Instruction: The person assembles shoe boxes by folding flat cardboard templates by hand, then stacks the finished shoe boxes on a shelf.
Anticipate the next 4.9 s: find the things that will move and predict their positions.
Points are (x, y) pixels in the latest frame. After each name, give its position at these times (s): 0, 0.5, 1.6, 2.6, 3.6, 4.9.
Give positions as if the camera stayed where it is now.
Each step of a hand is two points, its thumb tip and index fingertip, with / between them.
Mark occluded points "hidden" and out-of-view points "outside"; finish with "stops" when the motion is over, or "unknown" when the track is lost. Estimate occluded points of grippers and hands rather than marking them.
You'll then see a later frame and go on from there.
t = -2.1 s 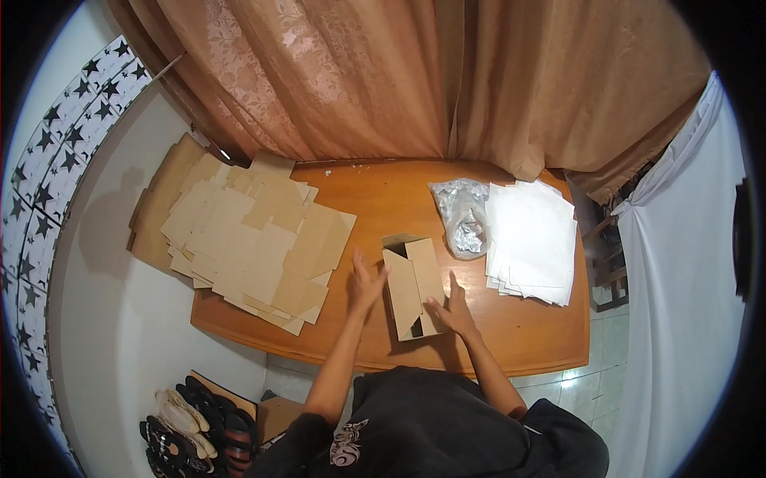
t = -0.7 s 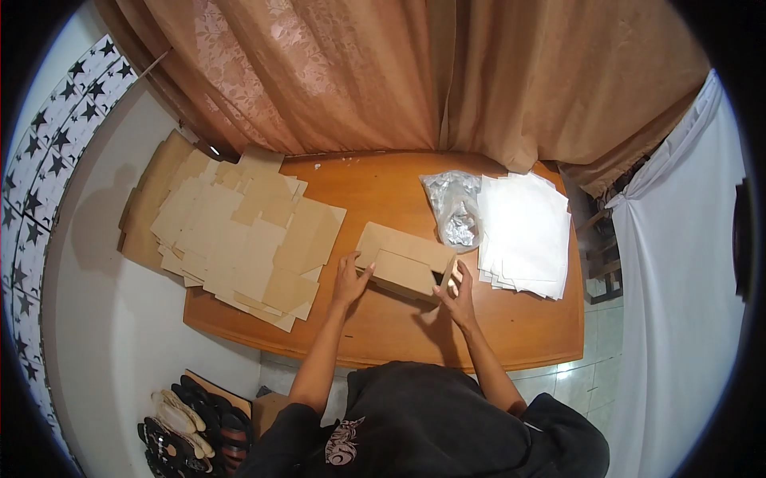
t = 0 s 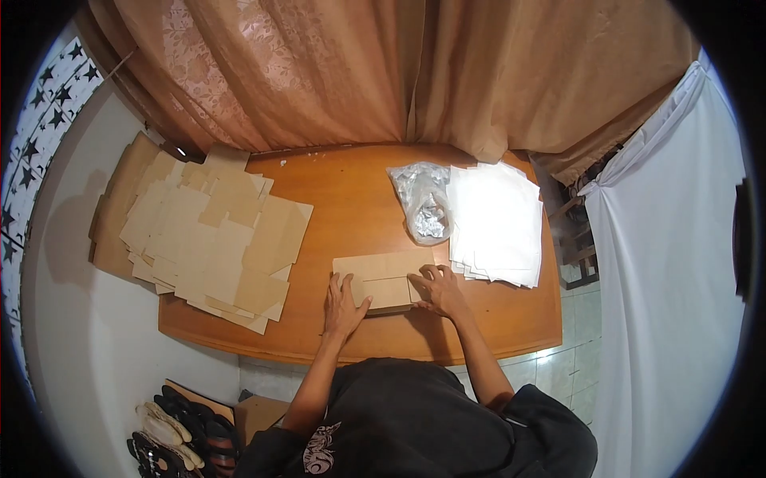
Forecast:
brown cardboard shoe box: (383, 281) (384, 282) (397, 300) (386, 284) stops
left hand: (369, 296)/(350, 276) (367, 301)/(350, 280) (378, 319)/(368, 301) (355, 295)/(327, 273) (318, 283)/(326, 282) (325, 284)/(331, 289)
right hand: (419, 305)/(413, 276) (415, 307)/(413, 280) (381, 302)/(376, 279) (419, 296)/(443, 264) (408, 303)/(410, 314) (432, 284)/(443, 273)

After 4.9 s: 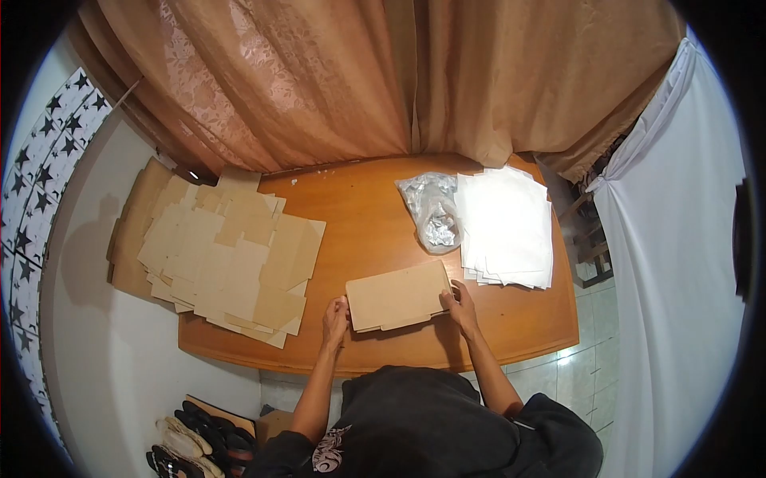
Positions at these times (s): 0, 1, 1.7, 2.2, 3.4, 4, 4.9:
brown cardboard shoe box: (399, 298) (394, 296) (391, 280) (388, 281) (388, 269) stops
white tissue paper sheet: (506, 225) (506, 225) (506, 225) (506, 225) (506, 225) (516, 219) (397, 290)
left hand: (340, 297)/(347, 301) (343, 303)/(342, 300) (343, 296)/(341, 278) (359, 328)/(343, 307) (503, 282)/(502, 266) (501, 263)/(507, 247) (344, 305)/(343, 298)
right hand: (445, 291)/(455, 280) (431, 308)/(434, 279) (427, 285)/(434, 259) (423, 318)/(446, 292) (534, 269)/(526, 251) (520, 265)/(519, 246) (453, 288)/(465, 271)

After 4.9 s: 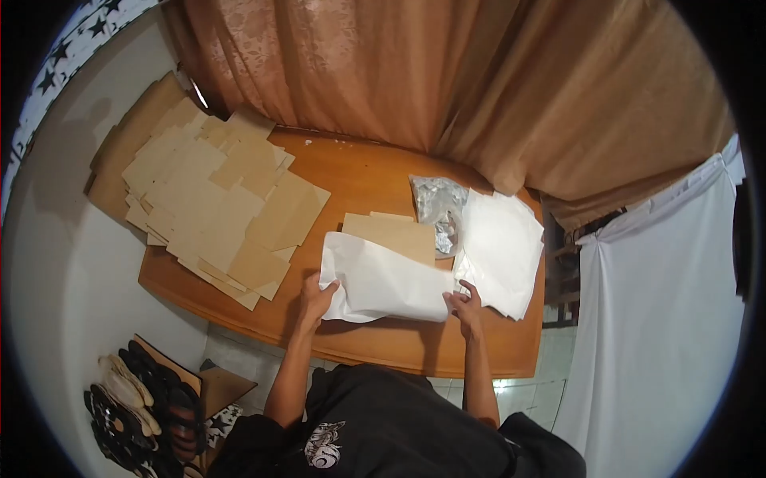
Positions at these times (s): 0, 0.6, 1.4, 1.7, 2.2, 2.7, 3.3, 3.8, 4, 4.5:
brown cardboard shoe box: (388, 241) (388, 241) (388, 241) (388, 241) (388, 241) (388, 241) (388, 241) (388, 241) (388, 241) (387, 265)
small silica gel packet: hidden hidden hidden hidden hidden hidden hidden hidden (450, 247) (409, 277)
left hand: (337, 283)/(336, 276) (334, 280)/(329, 282) (365, 307)/(362, 284) (366, 309)/(362, 276) (347, 264)/(343, 263) (355, 315)/(351, 313) (389, 275)/(388, 271) (381, 276)/(381, 274) (377, 277)/(377, 274) (350, 255)/(352, 256)
right hand: (446, 296)/(459, 282) (450, 285)/(459, 276) (398, 305)/(406, 279) (402, 297)/(403, 278) (427, 286)/(430, 277) (397, 311)/(400, 298) (446, 257)/(448, 252) (443, 246)/(447, 238) (446, 249)/(448, 243) (442, 253)/(438, 256)

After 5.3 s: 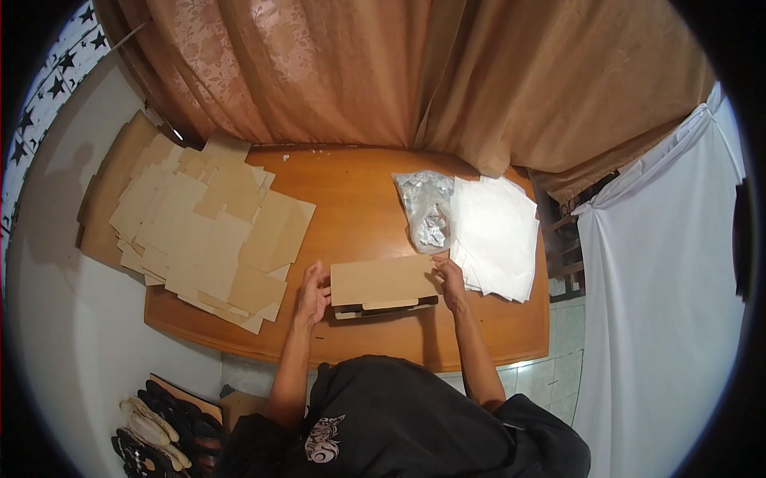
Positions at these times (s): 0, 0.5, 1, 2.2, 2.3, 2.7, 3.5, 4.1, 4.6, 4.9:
brown cardboard shoe box: (383, 287) (382, 283) (383, 283) (385, 282) (384, 282) (386, 282) (380, 293) (351, 331) (92, 403) hidden
left hand: (317, 264)/(322, 263) (333, 292)/(323, 269) (349, 297)/(339, 279) (347, 296)/(334, 282) (341, 297)/(329, 284) (343, 300)/(334, 284) (390, 341)/(367, 324) (386, 380)/(341, 371) (204, 472)/(151, 473) unknown
right hand: (443, 258)/(436, 268) (395, 312)/(405, 289) (396, 316)/(403, 290) (418, 289)/(430, 272) (426, 283)/(443, 268) (426, 282)/(435, 270) (419, 314)/(413, 299) (397, 358)/(392, 324) (205, 424)/(156, 386) unknown

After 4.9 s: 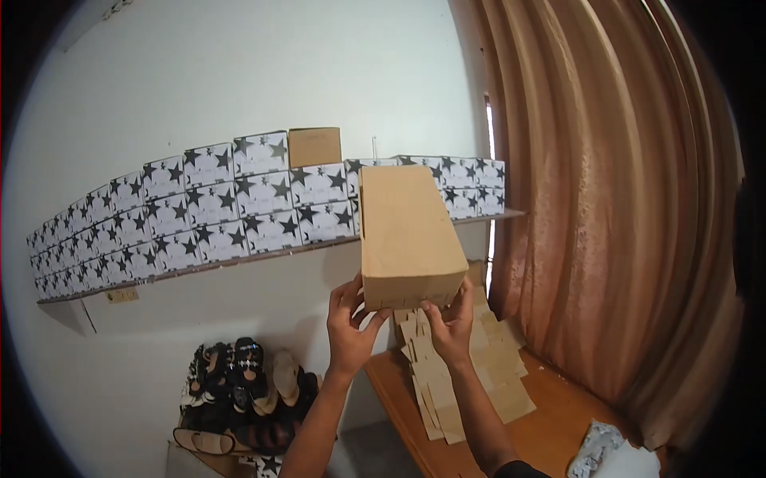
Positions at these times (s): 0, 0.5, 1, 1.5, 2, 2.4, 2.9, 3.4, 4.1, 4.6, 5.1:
brown cardboard shoe box: (409, 239) (383, 165) (373, 143) (364, 143) (364, 143) hidden hidden hidden hidden hidden hidden
brown cardboard shoe box: (479, 403) (479, 403) (479, 403) (479, 403) (479, 403) (479, 403) (479, 403) (478, 403) (504, 375) (515, 413) (551, 447)
left hand: (387, 310)/(363, 277) (362, 210)/(346, 191) (356, 160)/(348, 148) (351, 165)/(344, 156) (378, 233)/(373, 220) (400, 375)/(399, 368) (434, 423)/(434, 418) (449, 430)/(449, 425) (498, 385)/(491, 365) (491, 404)/(494, 400) (523, 437)/(537, 421)
right hand: (424, 302)/(454, 268) (395, 201)/(415, 187) (386, 156)/(404, 151) (377, 165)/(383, 159) (395, 225)/(402, 211) (434, 370)/(441, 365) (458, 435)/(466, 432) (469, 434)/(482, 433) (480, 396)/(483, 392) (476, 406)/(488, 403) (545, 474)/(565, 468)

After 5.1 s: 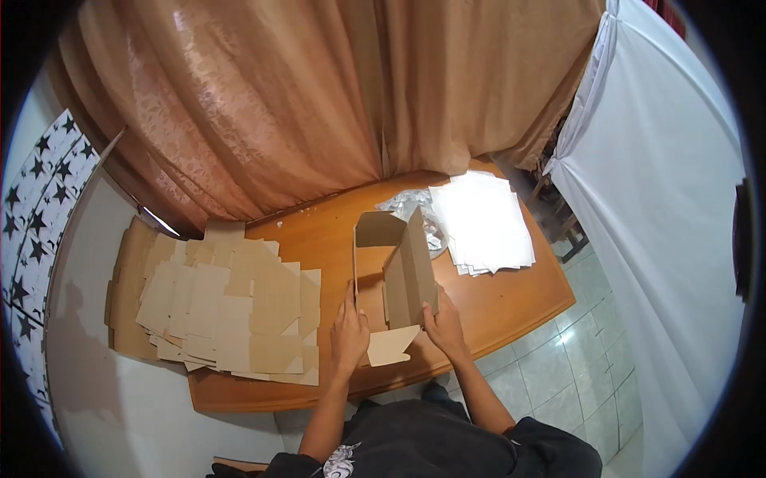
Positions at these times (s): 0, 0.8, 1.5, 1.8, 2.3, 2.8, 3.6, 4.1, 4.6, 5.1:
brown cardboard shoe box: (393, 281) (431, 180) (359, 203) (354, 186) (383, 87) (381, 158) (379, 189) (391, 192) (392, 195) (389, 201)
left hand: (360, 312)/(348, 286) (386, 330)/(379, 300) (395, 322)/(381, 297) (381, 279)/(369, 252) (372, 265)/(344, 238) (364, 281)/(362, 266) (384, 325)/(359, 311) (383, 323)/(360, 309) (381, 326)/(363, 310) (381, 327)/(371, 317)
right hand: (426, 304)/(434, 280) (427, 327)/(413, 292) (417, 333)/(406, 295) (417, 335)/(407, 296) (404, 340)/(404, 301) (421, 306)/(438, 297) (421, 302)/(429, 273) (419, 319)/(415, 298) stops

